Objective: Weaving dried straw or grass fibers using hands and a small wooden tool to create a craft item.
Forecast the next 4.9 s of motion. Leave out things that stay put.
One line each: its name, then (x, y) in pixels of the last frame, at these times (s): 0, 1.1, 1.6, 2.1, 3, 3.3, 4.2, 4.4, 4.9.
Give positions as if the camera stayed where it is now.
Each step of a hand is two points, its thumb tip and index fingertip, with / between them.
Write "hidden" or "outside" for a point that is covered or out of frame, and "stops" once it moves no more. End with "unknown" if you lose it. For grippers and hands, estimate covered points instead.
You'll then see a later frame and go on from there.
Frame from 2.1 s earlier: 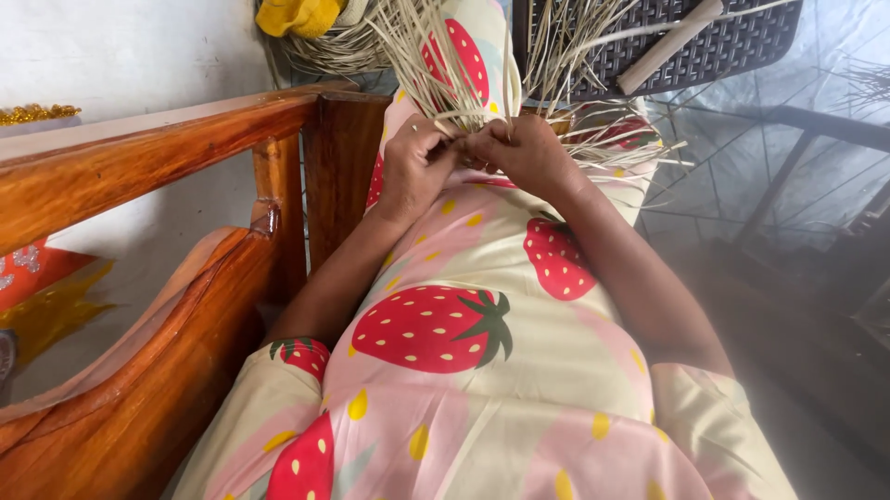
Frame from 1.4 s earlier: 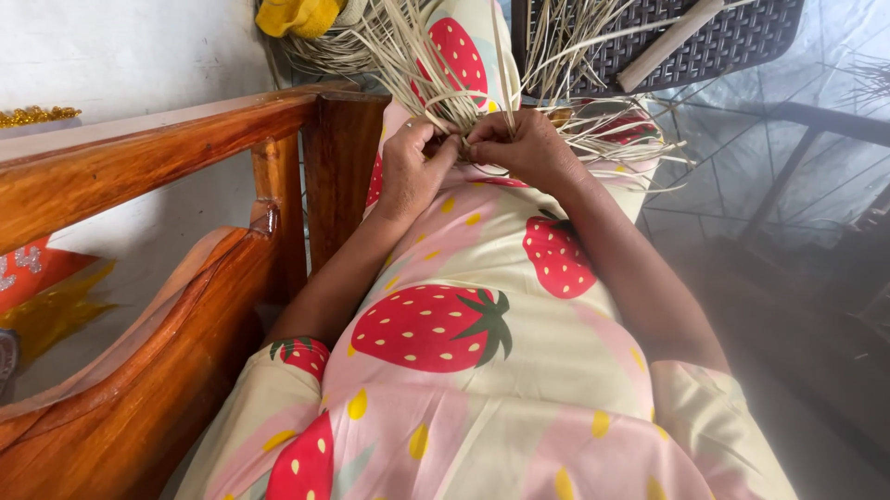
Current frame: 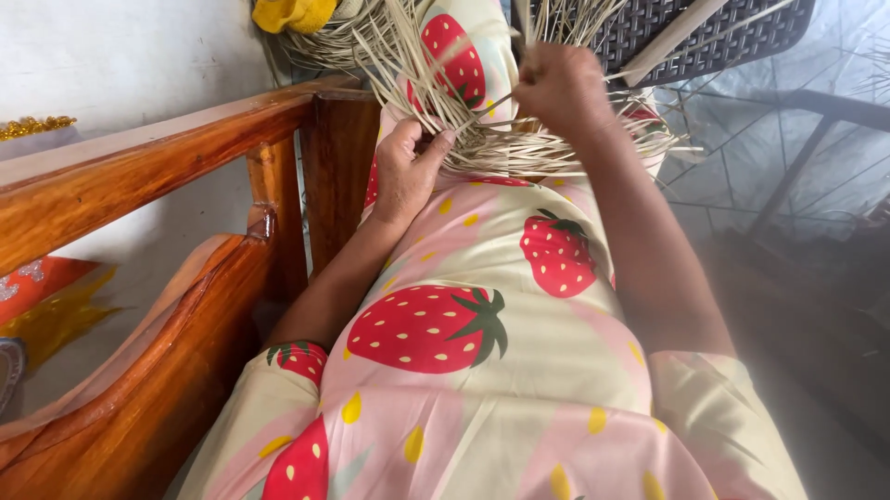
partly woven straw piece: (462, 144) (462, 152) (459, 154) (461, 134) (442, 133) (442, 137) (462, 146) (450, 152) (450, 141)
left hand: (449, 139)/(443, 138) (458, 151)/(441, 157) (456, 147)/(448, 151) (446, 135)/(444, 131) (446, 131)/(430, 138) (447, 136)/(441, 131) (444, 149)/(442, 142) stops
right hand: (532, 86)/(530, 87) (451, 108)/(447, 101) (458, 90)/(456, 96) unknown

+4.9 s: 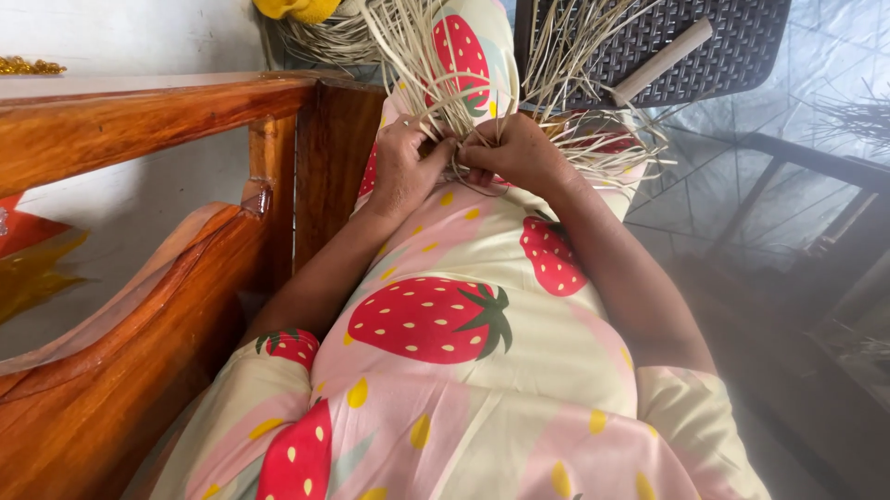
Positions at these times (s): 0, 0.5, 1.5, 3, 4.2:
partly woven straw piece: (459, 139) (461, 150) (471, 149) (458, 143) (474, 157)
left hand: (452, 145)/(449, 142) (460, 155)/(466, 124) (458, 147)/(454, 140) (463, 150)/(459, 147) (468, 153)/(464, 142)
right hand: (465, 159)/(467, 170) (484, 142)/(465, 115) (506, 92)/(505, 84) (464, 159)/(469, 177) (521, 116)/(520, 109)

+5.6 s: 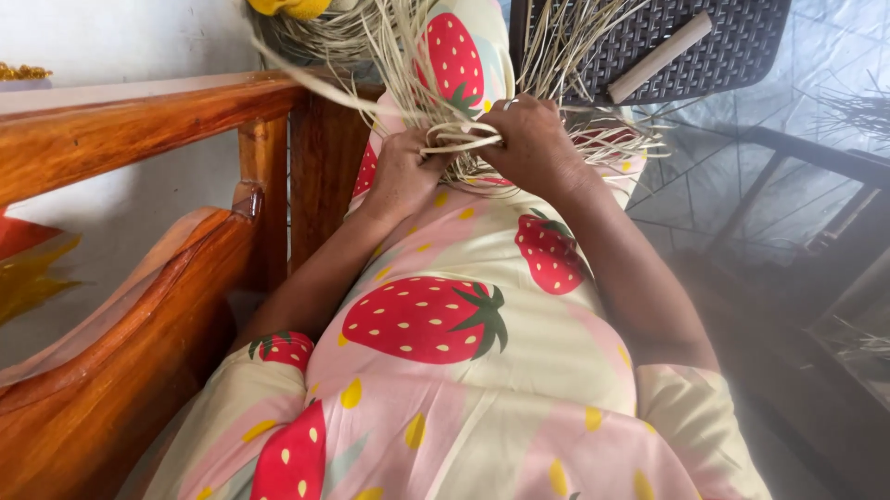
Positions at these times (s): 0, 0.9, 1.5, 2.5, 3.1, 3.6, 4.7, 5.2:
partly woven straw piece: (462, 153) (464, 152) (467, 160) (471, 161) (481, 142) (496, 129) (463, 133) (460, 128)
left hand: (454, 154)/(457, 142) (464, 171)/(459, 157) (471, 151)/(467, 157) (473, 164)/(464, 172) (470, 143)/(465, 137) (479, 121)/(469, 130) outside (431, 92)/(433, 90)
right hand: (487, 145)/(483, 134) (475, 139)/(490, 135) (485, 155)/(521, 139) (482, 206)/(504, 190) (547, 162)/(571, 104) (747, 66)/(730, 74) (470, 166)/(478, 169) (472, 161)/(477, 167)

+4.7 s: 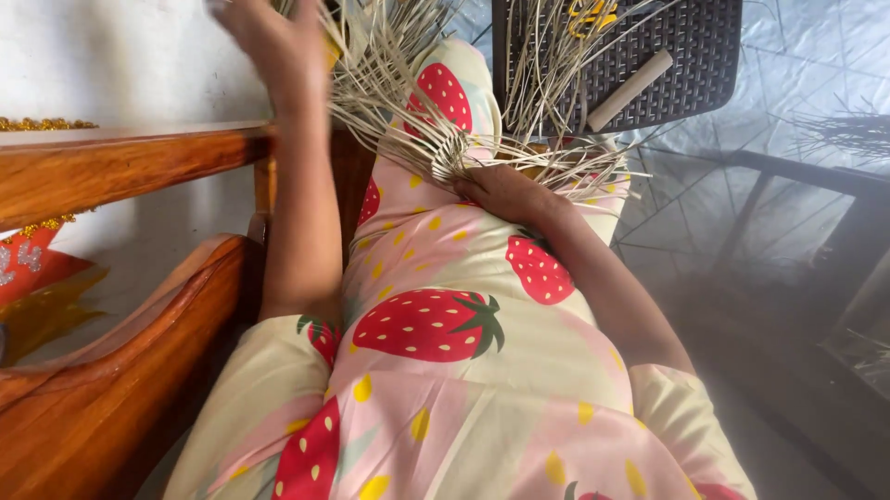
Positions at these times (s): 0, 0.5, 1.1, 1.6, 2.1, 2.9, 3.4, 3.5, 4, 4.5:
partly woven straw piece: (451, 158) (447, 154) (466, 156) (486, 159) (512, 146) (500, 169) (535, 192) (538, 197) (531, 205) (522, 206)
left hand: (339, 1)/outside (419, 124)/(420, 122) (441, 101)/(463, 74) (460, 138)/(471, 120) (461, 134)/(475, 117) (462, 142)/(472, 134) (495, 178)/(501, 162) (496, 184)/(504, 164) (498, 206)/(495, 183) (488, 210)/(495, 184)
right hand: (461, 188)/(469, 191) (462, 185)/(468, 190) (467, 184)/(468, 189) (480, 202)/(486, 144) (538, 116)/(536, 127) (617, 245)/(631, 238) (644, 170)/(644, 152) (603, 155)/(616, 136) (556, 175)/(565, 159) (496, 187)/(512, 160)

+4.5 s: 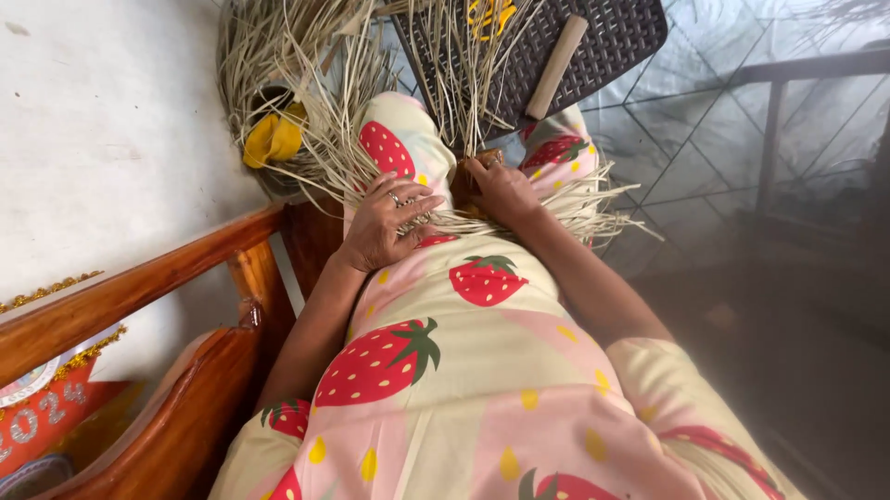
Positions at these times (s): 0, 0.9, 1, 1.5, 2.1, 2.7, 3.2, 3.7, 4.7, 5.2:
partly woven straw piece: (445, 222) (463, 209) (464, 208) (447, 199) (451, 213) stops
single straw strand: hidden hidden hidden hidden (455, 149) (457, 161) (510, 209) (595, 286) (553, 148) (528, 142)
left hand: (440, 229)/(442, 202) (451, 197)/(451, 186) (453, 193)/(453, 186) (434, 174)/(436, 172) (437, 132)/(428, 102) (430, 124)/(467, 105) (462, 135)/(463, 138) (471, 267)/(489, 243) (450, 191)/(454, 183) (447, 182)/(455, 174)
right hand: (474, 193)/(477, 164) (469, 185)/(466, 181) (468, 185)/(467, 180) (493, 169)/(495, 165) (472, 183)/(471, 159) (476, 206)/(476, 189) (601, 297)/(626, 295) (772, 211)/(751, 192) (707, 97)/(701, 91) (664, 49)/(649, 28)

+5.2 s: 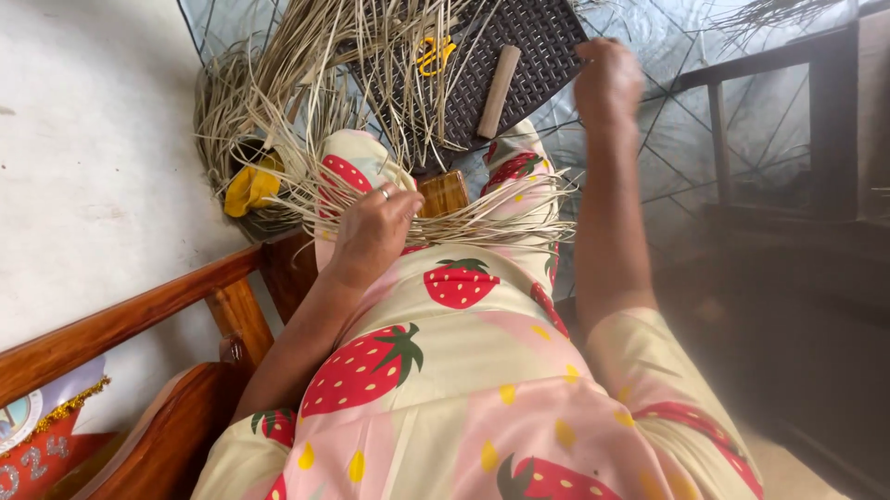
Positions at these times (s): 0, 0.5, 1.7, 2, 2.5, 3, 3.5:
flat wooden stick tool: (498, 92) (511, 63) (658, 80) (673, 104) (485, 100) (637, 111) (536, 104)
single straw strand: (480, 164) (438, 190) (477, 155) (491, 111) (431, 156) (469, 129) (450, 148)
left hand: (412, 208)/(418, 200) (385, 214)/(400, 189) (342, 204)/(347, 206) (368, 170)/(379, 164) (389, 172)/(396, 167) (366, 157)/(362, 167) (377, 159)/(381, 175)
right hand: (594, 73)/(579, 57) (504, 71)/(508, 71) (635, 81)/(628, 90) (648, 100)/(626, 98) (473, 124)/(473, 143) (596, 122)/(587, 122) (516, 104)/(517, 122)

